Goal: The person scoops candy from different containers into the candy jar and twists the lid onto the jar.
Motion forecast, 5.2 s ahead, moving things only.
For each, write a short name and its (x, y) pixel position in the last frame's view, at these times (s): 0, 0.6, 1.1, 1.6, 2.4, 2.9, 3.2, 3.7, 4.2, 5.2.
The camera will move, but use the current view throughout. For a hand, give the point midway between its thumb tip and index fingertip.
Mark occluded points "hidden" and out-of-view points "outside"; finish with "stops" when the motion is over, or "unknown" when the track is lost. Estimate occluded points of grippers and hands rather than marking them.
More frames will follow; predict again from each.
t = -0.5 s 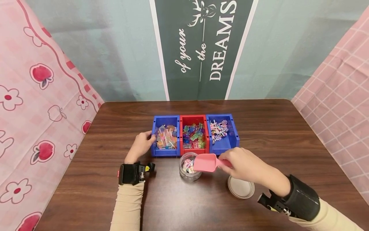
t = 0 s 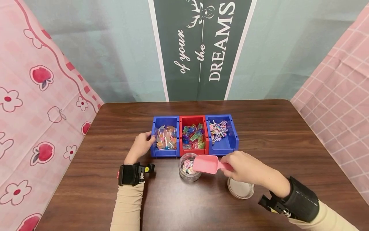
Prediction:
pink plastic scoop: (209, 164) (217, 158) (225, 152) (228, 147) (224, 145) (220, 144) (219, 144) (224, 142) stops
right hand: (227, 173) (235, 168) (243, 160) (247, 156) (239, 147) (233, 145) (232, 145) (238, 147) (236, 149) (234, 149)

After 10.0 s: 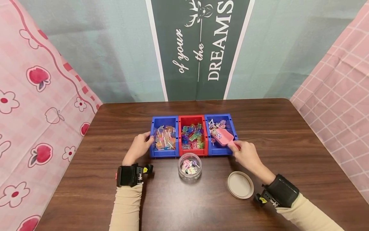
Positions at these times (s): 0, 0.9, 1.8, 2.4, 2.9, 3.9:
pink plastic scoop: (225, 137) (221, 136) (224, 134) (226, 136) (229, 136) (214, 158)
scoopful of swirl lollipops: hidden hidden (217, 131) (218, 133) (219, 131) (203, 157)
right hand: (234, 147) (229, 143) (233, 142) (235, 145) (239, 146) (229, 166)

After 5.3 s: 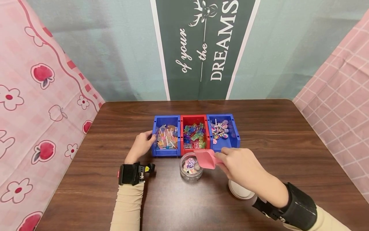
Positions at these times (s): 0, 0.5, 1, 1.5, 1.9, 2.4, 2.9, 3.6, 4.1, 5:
pink plastic scoop: (208, 158) (206, 158) (211, 156) (221, 152) (226, 151) (230, 143) (226, 143) (222, 143) (219, 143) (224, 142)
right hand: (221, 162) (220, 162) (224, 160) (234, 156) (241, 156) (245, 150) (239, 145) (235, 144) (233, 145) (237, 146)

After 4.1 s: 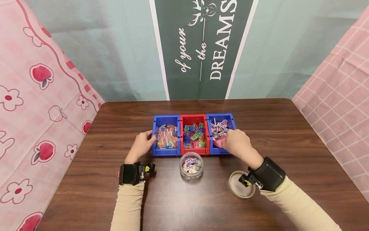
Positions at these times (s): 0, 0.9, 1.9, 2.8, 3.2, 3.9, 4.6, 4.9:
pink plastic scoop: (219, 142) (224, 141) (226, 143) (225, 137) (226, 138) (224, 138) (224, 136) (224, 135)
right hand: (233, 144) (237, 145) (240, 146) (237, 144) (237, 146) (235, 149) (234, 146) (234, 146)

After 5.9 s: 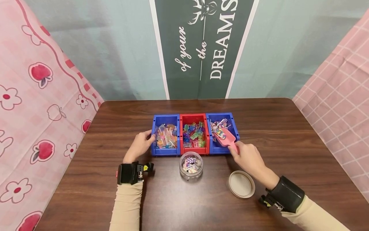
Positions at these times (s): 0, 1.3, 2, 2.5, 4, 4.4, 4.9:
pink plastic scoop: (227, 138) (222, 150) (217, 160) (208, 159) (207, 156) (207, 157) (216, 155)
scoopful of rainbow swirl lollipops: (221, 133) (212, 145) (208, 157) (198, 157) (191, 163) stops
right hand: (238, 151) (237, 161) (231, 170) (222, 169) (220, 160) (220, 161) (229, 159)

